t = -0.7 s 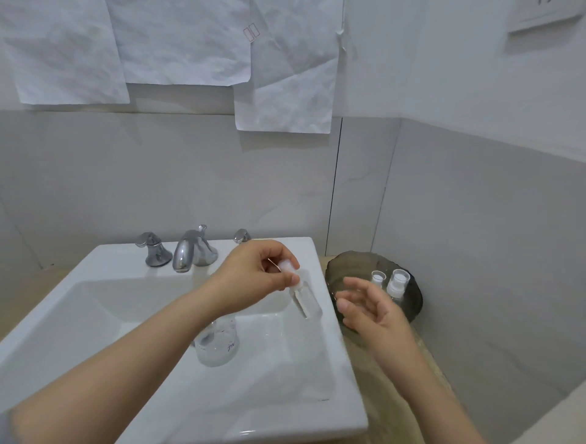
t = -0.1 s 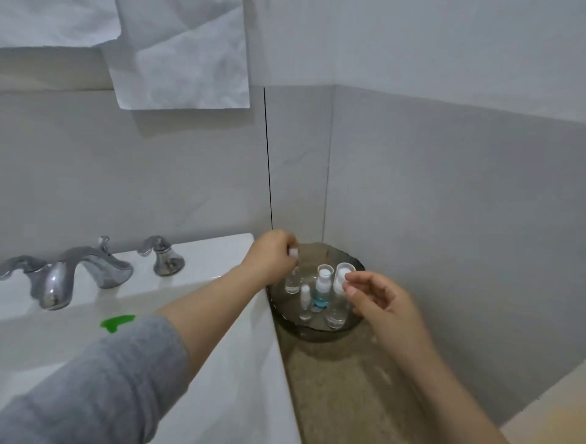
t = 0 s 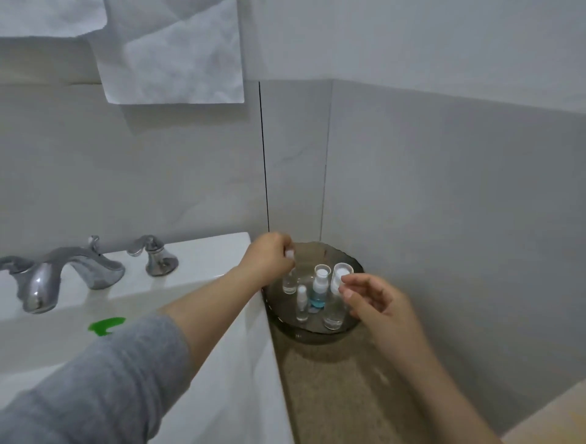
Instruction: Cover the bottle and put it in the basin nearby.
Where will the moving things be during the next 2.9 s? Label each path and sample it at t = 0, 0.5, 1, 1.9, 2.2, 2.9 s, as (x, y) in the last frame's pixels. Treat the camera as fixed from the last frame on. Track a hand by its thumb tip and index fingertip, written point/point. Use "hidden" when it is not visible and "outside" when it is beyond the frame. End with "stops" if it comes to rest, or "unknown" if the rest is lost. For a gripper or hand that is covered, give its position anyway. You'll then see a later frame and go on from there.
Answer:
clear soap bottle with green pump: (107, 330) (107, 330) (107, 330) (54, 395) (77, 359) (162, 245)
thin white stick: hidden hidden (177, 298) outside (9, 374) (64, 260)
left hand: (289, 253)/(290, 256) (290, 266)/(291, 264) (194, 296)/(193, 289) outside (34, 367)/(35, 361) (92, 257)/(87, 253)
right hand: (344, 291)/(340, 282) (344, 288)/(340, 279) (277, 295)/(271, 285) (100, 337)/(106, 332) (145, 290)/(141, 298) (196, 190)/(192, 195)

